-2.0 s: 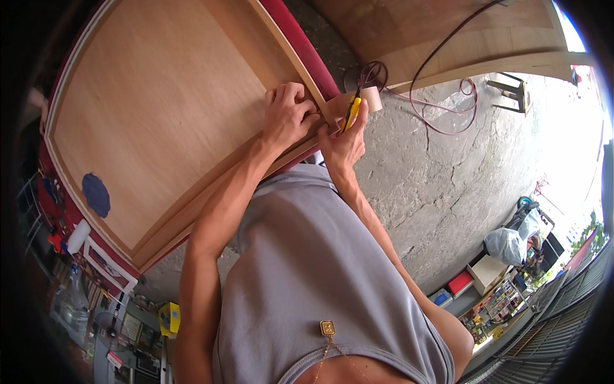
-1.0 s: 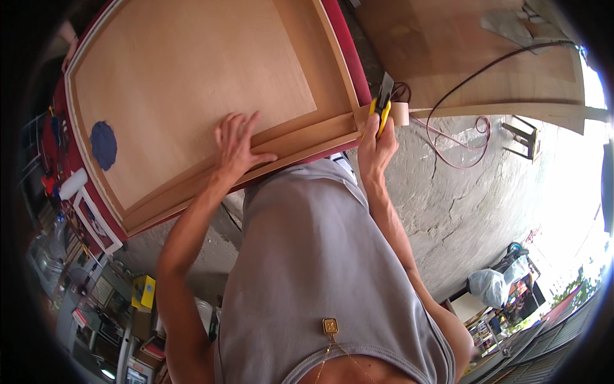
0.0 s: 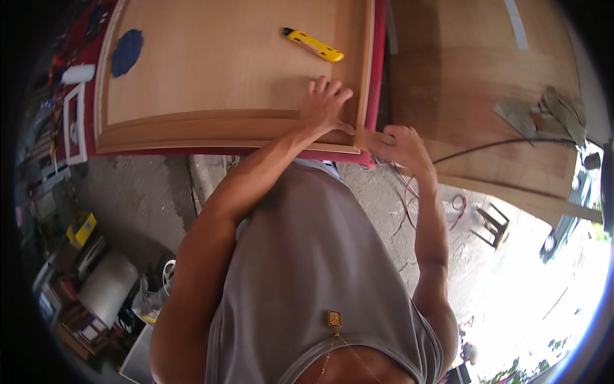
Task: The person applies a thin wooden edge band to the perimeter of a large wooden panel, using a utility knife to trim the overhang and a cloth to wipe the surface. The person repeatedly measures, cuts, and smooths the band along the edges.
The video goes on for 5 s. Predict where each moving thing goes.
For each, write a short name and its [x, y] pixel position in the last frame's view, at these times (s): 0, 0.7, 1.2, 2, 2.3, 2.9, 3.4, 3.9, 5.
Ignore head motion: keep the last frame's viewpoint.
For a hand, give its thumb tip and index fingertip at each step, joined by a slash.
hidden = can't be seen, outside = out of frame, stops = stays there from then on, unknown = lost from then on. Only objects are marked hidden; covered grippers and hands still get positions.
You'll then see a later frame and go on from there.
roll of brown tape: [391, 144] [252, 47] [248, 50] stops
left hand: [351, 132]/[347, 95] [180, 141]/[175, 141] [109, 147]/[106, 142] [105, 143]/[104, 139] [104, 145]/[104, 141] [108, 150]/[107, 145] [115, 149]/[115, 145] [168, 141]/[166, 138] [262, 144]/[265, 124]
right hand: [375, 146]/[390, 146] [247, 67]/[247, 56] [354, 154]/[365, 150] [364, 139]/[367, 137] [363, 134]/[366, 132] [357, 142]/[360, 140] [341, 139]/[347, 138] [286, 137]/[291, 134] [319, 55]/[320, 35]

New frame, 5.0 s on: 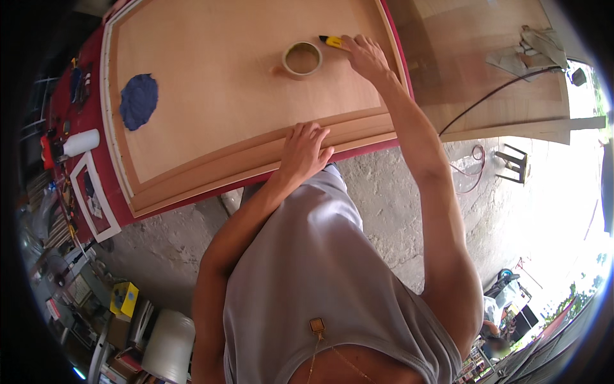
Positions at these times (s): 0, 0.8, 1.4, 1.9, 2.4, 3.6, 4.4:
yellow utility knife: [338, 42] [405, 136] [407, 139] [423, 141] [225, 199] [138, 214] [152, 142]
left hand: [330, 150]/[327, 129] [380, 116]/[378, 116] [383, 119]/[379, 118] [394, 130]/[396, 109] [201, 176]/[202, 172] [163, 189]/[167, 183] [155, 196]/[153, 190]
right hand: [349, 55]/[345, 37] [398, 146]/[407, 142] [400, 149]/[409, 145] [416, 152]/[420, 151] [239, 207]/[232, 189] [146, 218]/[153, 210] [179, 145]/[172, 127]

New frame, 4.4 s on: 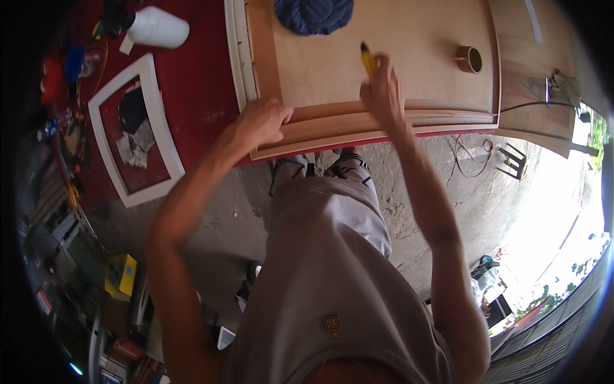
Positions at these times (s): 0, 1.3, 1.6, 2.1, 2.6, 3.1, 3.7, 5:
yellow utility knife: [369, 63] [391, 28] stops
dark blue cloth: [314, 13] [401, 129] [401, 135] [434, 135] [468, 132] [485, 131] [421, 137] [390, 134]
left hand: [279, 131]/[277, 122] [366, 72]/[363, 55] [366, 73]/[363, 55] [363, 71]/[362, 55] [358, 70]/[356, 54] [359, 69]/[358, 53] [372, 67]/[366, 46] [232, 117]/[222, 99]
right hand: [371, 79]/[375, 58] [395, 128]/[398, 121] [395, 128]/[393, 120] [434, 120]/[432, 118] [470, 117]/[470, 117] [489, 116]/[489, 116] [422, 117]/[422, 119] [387, 114]/[389, 113]

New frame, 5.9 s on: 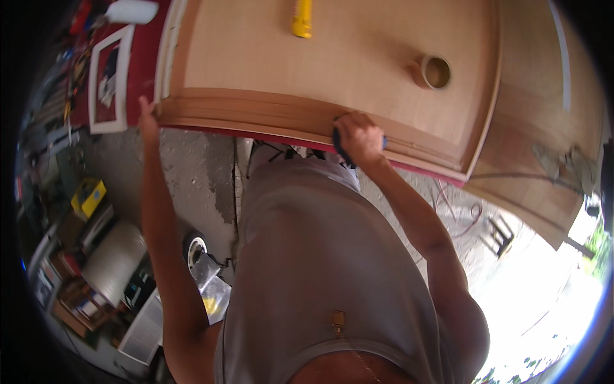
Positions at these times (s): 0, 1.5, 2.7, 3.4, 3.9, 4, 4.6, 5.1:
yellow utility knife: [302, 16] [302, 16] [302, 16] [302, 16] [302, 16] [302, 16] [302, 16] outside
roll of brown tape: [432, 72] [432, 72] [432, 72] [432, 72] [432, 72] [437, 76] [128, 72] [121, 72]
dark blue cloth: [345, 144] [398, 160] [452, 180] [273, 126] [139, 75] [134, 75] [131, 93] [131, 93]
left hand: [139, 100]/[151, 100] [193, 119]/[188, 100] [176, 107]/[167, 97] [266, 127]/[244, 91] [141, 76]/[137, 61] [139, 70]/[130, 57] [139, 70]/[130, 59] [153, 41]/[141, 33]
right hand: [340, 124]/[339, 125] [402, 140]/[402, 141] [451, 159]/[452, 160] [291, 115]/[285, 101] [427, 105]/[438, 94] [420, 89]/[431, 81] [244, 85]/[256, 71] [303, 25]/[322, 7]

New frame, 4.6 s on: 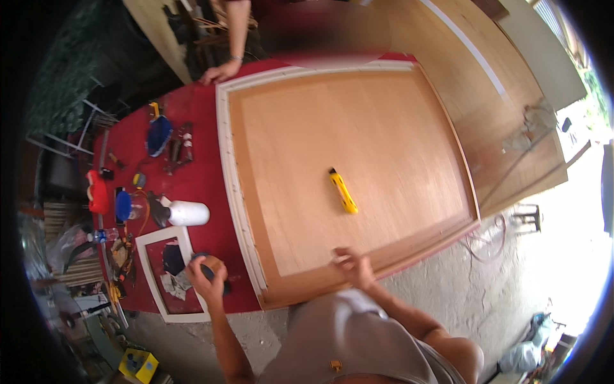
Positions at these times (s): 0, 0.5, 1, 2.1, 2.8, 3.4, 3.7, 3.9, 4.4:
yellow utility knife: [343, 192] [335, 182] [362, 205] [374, 156] stops
large framed wooden panel: [345, 173] [345, 173] [347, 166] [331, 164] [335, 170] [335, 159] [335, 150] [336, 147] [341, 138]
left hand: [218, 267]/[205, 257] [223, 240]/[203, 232] [239, 262]/[231, 268] [250, 254]/[241, 265] [231, 253]/[227, 273] [237, 232]/[232, 254] [246, 221]/[240, 246] [255, 226]/[243, 254] [298, 265]/[285, 288]
right hand: [329, 260]/[331, 247] [338, 199]/[344, 179] [377, 216]/[383, 199] [475, 204]/[476, 209] [469, 198]/[468, 206] [468, 199]/[462, 202] [475, 179]/[472, 182] [478, 167]/[476, 165] [474, 131]/[474, 130]

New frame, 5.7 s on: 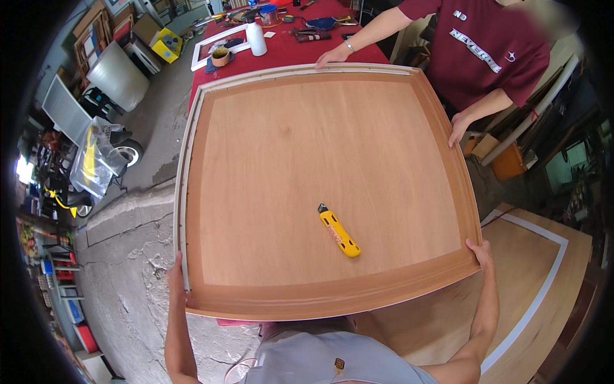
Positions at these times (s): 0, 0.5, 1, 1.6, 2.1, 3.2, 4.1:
large framed wooden panel: [321, 182] [332, 181] [327, 186] [303, 182] [289, 183] [323, 202] [296, 222]
left hand: [180, 253]/[188, 262] [216, 286]/[219, 296] [226, 289]/[233, 295] [198, 150]/[212, 152] [180, 173]/[190, 175] [274, 331]/[275, 326] [295, 319]/[293, 313]
right hand: [466, 238]/[471, 238] [480, 200]/[483, 200] [329, 341]/[340, 342] [290, 318]/[295, 314] [331, 334]/[333, 330] [455, 272]/[453, 274] [402, 249]/[399, 246]

